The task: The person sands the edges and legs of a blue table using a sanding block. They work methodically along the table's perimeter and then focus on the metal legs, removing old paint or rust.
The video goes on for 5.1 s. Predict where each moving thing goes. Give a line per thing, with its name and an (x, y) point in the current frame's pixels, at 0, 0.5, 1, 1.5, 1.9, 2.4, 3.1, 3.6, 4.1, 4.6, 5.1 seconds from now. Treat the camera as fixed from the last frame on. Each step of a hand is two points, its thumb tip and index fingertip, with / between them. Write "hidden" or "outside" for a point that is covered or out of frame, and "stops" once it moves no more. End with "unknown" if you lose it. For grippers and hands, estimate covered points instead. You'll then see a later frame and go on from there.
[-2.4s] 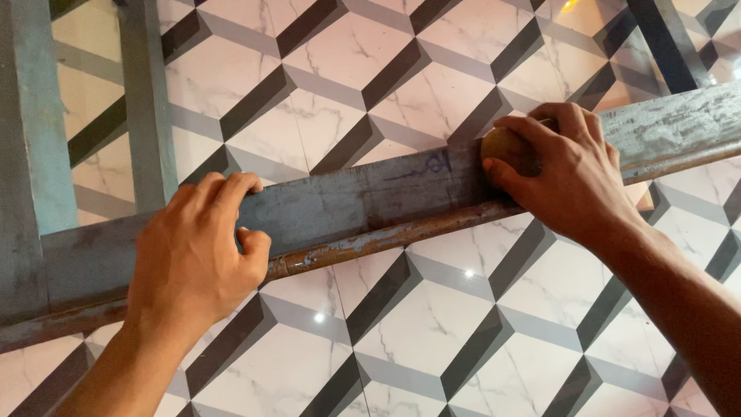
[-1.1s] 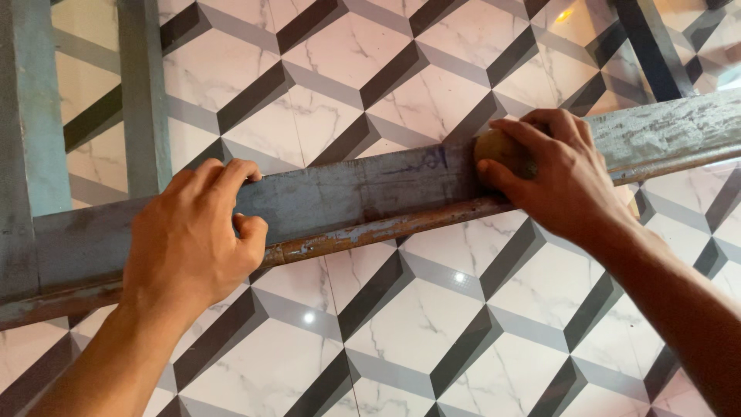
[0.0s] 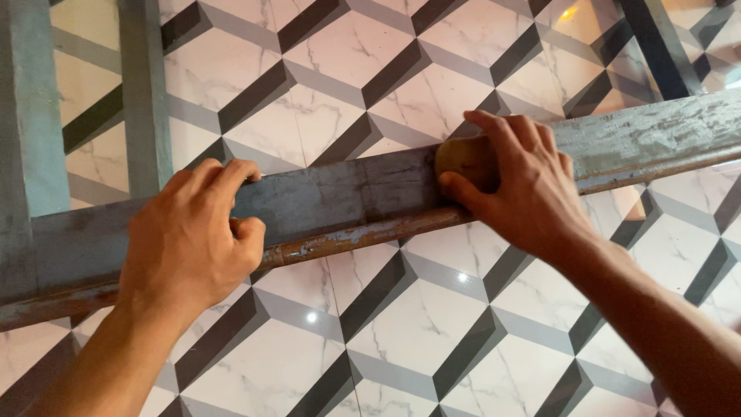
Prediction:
olive-brown sanding block: (475, 163) (537, 146) (530, 148) (525, 156) (530, 155) (527, 164) (513, 163) (561, 148) (584, 144) (521, 166) (590, 150)
left hand: (236, 220)/(246, 177) (226, 223)/(237, 178) (398, 172)/(386, 138) (446, 193)/(454, 149) (444, 193)/(451, 154) (437, 199)/(446, 161) (436, 196)/(442, 160) (432, 190)/(440, 158) (433, 190)/(441, 159) (434, 201)/(441, 167) (437, 201)/(445, 166)
right hand: (451, 184)/(473, 117) (516, 162)/(524, 109) (509, 162)/(514, 118) (505, 169)/(511, 127) (504, 170)/(537, 115) (495, 184)/(518, 142) (482, 185)/(519, 127) (534, 164)/(565, 120) (555, 157)/(596, 115) (487, 188)/(515, 133) (559, 164)/(598, 119)

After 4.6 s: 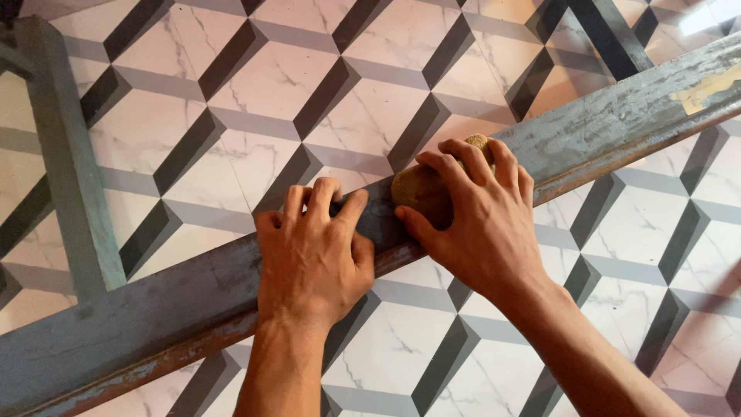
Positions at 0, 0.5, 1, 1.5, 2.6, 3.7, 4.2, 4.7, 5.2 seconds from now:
olive-brown sanding block: (434, 189) (514, 151) (515, 156) (430, 196) (470, 176) (526, 135) (446, 180) (477, 164) (484, 156)
right hand: (405, 217)/(421, 154) (485, 171)/(518, 117) (486, 175)/(520, 118) (401, 222)/(425, 165) (435, 207)/(465, 140) (494, 152)/(529, 104) (410, 212)/(443, 144) (450, 188)/(474, 132) (455, 182)/(482, 125)

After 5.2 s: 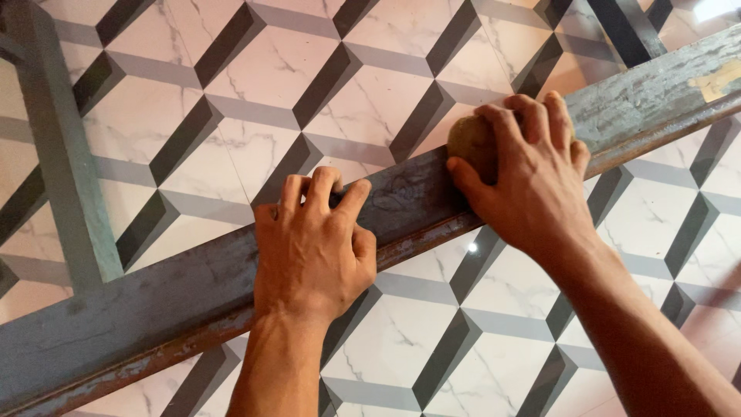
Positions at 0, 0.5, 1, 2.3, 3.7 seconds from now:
olive-brown sanding block: (486, 142) (416, 190) (501, 150) (499, 146) (527, 126)
left hand: (353, 230)/(360, 189) (356, 238)/(360, 192) (355, 232)/(362, 191) (351, 233)/(360, 188) (450, 203)/(456, 168)
right hand: (456, 170)/(484, 111) (385, 221)/(389, 163) (475, 175)/(490, 120) (477, 169)/(484, 119) (508, 149)/(515, 101)

